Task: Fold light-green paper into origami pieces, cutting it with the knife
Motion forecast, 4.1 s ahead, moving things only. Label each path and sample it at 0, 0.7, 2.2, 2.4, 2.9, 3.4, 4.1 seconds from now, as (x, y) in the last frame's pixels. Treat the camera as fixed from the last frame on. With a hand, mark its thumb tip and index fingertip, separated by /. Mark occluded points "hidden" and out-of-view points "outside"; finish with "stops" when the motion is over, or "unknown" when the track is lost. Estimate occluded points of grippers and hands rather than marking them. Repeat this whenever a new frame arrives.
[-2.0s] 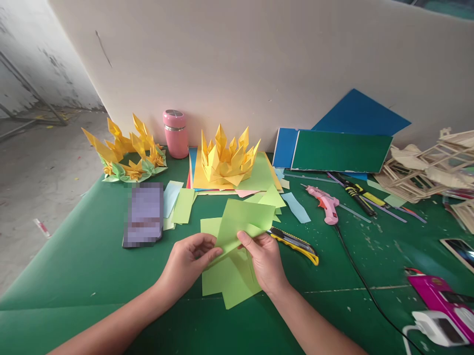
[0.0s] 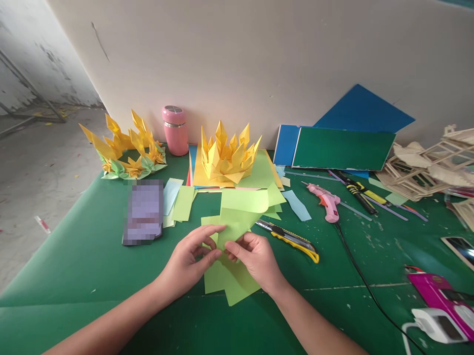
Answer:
light-green paper sheet being folded: (239, 216) (249, 213) (256, 211) (255, 211) (252, 211) (228, 220) (234, 228)
left hand: (220, 250)/(226, 229) (225, 250)/(214, 228) (221, 249)/(207, 240) (222, 248)/(208, 243) (223, 248)/(211, 244) (218, 239)/(201, 241) (220, 245)/(220, 242)
right hand: (223, 242)/(226, 248) (229, 240)/(227, 240) (231, 239)/(228, 239) (232, 238)/(230, 240) (230, 238)/(228, 240) (215, 258)/(215, 258) (230, 236)/(229, 236)

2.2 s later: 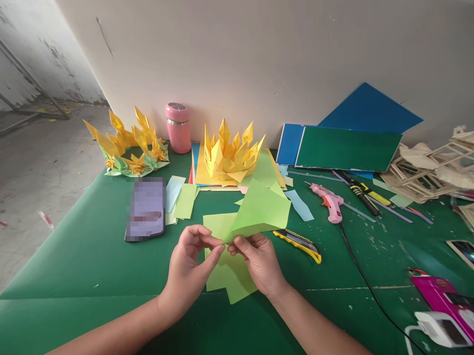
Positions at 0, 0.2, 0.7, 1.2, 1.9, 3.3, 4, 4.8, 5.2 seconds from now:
light-green paper sheet being folded: (258, 210) (258, 210) (255, 210) (230, 218) (236, 226) (226, 224) stops
left hand: (223, 247)/(209, 238) (224, 246)/(210, 241) (225, 246)/(213, 242) (220, 237)/(203, 239) (222, 243)/(222, 240) (216, 234)/(217, 234) (213, 233)/(219, 236) stops
right hand: (234, 237)/(230, 237) (234, 236)/(232, 238) (232, 236)/(230, 238) (217, 256)/(217, 256) (233, 234)/(231, 235) (226, 247)/(217, 243) stops

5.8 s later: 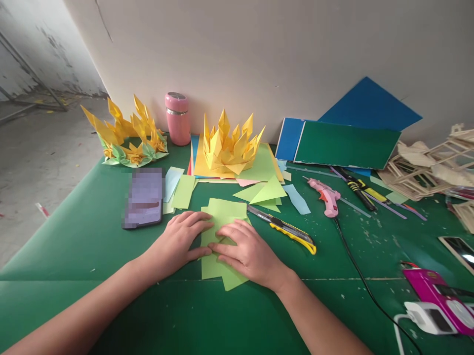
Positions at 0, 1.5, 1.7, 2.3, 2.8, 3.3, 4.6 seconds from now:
light-green paper sheet being folded: (221, 218) (220, 220) (220, 223) (218, 235) (219, 235) (221, 233) (225, 224)
left hand: (212, 248)/(214, 228) (208, 247)/(211, 228) (205, 245)/(211, 216) (188, 214)/(197, 212) (197, 214)/(201, 206) (212, 232)/(221, 225) (212, 228)/(206, 234)
right hand: (217, 256)/(209, 249) (231, 217)/(229, 196) (244, 211)/(235, 198) (254, 234)/(240, 239) (245, 245)/(234, 254) (244, 247)/(230, 252) (242, 225)/(236, 215)

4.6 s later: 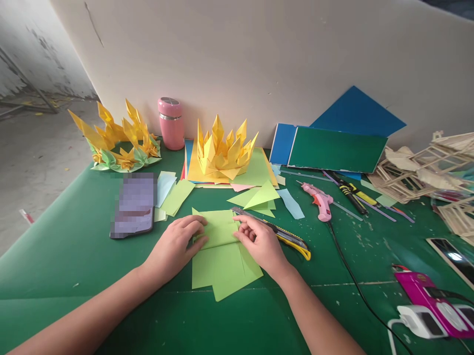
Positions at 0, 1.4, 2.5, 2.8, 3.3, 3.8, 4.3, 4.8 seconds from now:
yellow and black utility knife: (281, 234) (281, 234) (281, 234) (281, 234) (281, 234) (281, 234) (281, 234) (267, 225)
left hand: (206, 234)/(200, 241) (204, 233)/(219, 233) (203, 233)/(221, 234) (205, 234)/(221, 234) (207, 236)/(220, 235) (202, 237)/(205, 245) (206, 237)/(215, 239) (200, 236)/(213, 241)
right hand: (237, 231)/(231, 221) (237, 232)/(229, 225) (243, 236)/(234, 227) (243, 239)/(231, 228) (232, 240)/(219, 229) (209, 245)/(195, 238) (214, 240)/(217, 226) (259, 224)/(259, 220)

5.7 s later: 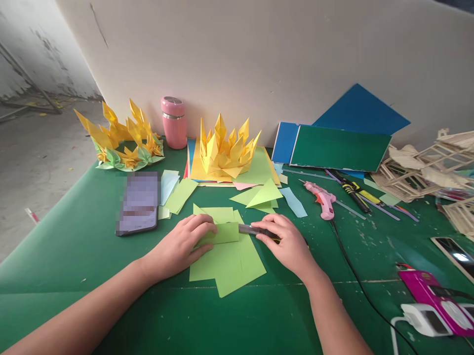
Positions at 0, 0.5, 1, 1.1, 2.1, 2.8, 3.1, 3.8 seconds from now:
yellow and black utility knife: (271, 235) (273, 237) (273, 236) (272, 236) (274, 242) (267, 247) (264, 248) (259, 248)
left hand: (210, 242)/(216, 236) (212, 242)/(213, 243) (211, 242)/(214, 245) (212, 242)/(217, 242) (208, 232)/(220, 237) (203, 229)/(219, 234) stops
right hand: (261, 231)/(251, 227) (256, 236)/(243, 231) (256, 235)/(242, 229) (255, 236)/(240, 231) (256, 241)/(243, 239) (249, 243)/(237, 243) (247, 244)/(234, 243) (245, 246)/(233, 247)

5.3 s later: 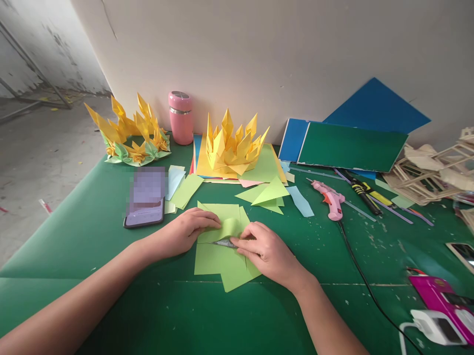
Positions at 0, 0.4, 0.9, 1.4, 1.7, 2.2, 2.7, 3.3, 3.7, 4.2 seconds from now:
light-green paper sheet being folded: (224, 226) (224, 227) (224, 224) (221, 227) (219, 230) (238, 211) (273, 192) stops
yellow and black utility knife: (256, 248) (251, 249) (264, 240) (271, 227) (291, 235) (291, 235) (291, 235) (291, 235) (291, 235) (278, 231)
light-green paper offcut strip: hidden hidden hidden hidden hidden (218, 214) (193, 184) (189, 187) stops
flat light-green paper sheet: (218, 256) (218, 256) (218, 256) (218, 256) (218, 256) (218, 256) (218, 256) (218, 256) (224, 239) (226, 243)
left hand: (207, 224)/(221, 229) (207, 224)/(221, 229) (210, 231)/(224, 221) (212, 239)/(224, 216) (212, 236)/(224, 216) (206, 217)/(203, 213) (188, 201)/(191, 199) (199, 210)/(203, 206) (215, 227)/(214, 204) (208, 224)/(218, 209)
right hand: (238, 245)/(228, 243) (235, 245)/(226, 245) (259, 238)/(246, 232) (262, 226)/(256, 218) (228, 243)/(235, 230) (263, 219)/(255, 219) (285, 210)/(280, 196) (231, 260)/(225, 230) (232, 247)/(227, 238) (262, 229)/(258, 220)

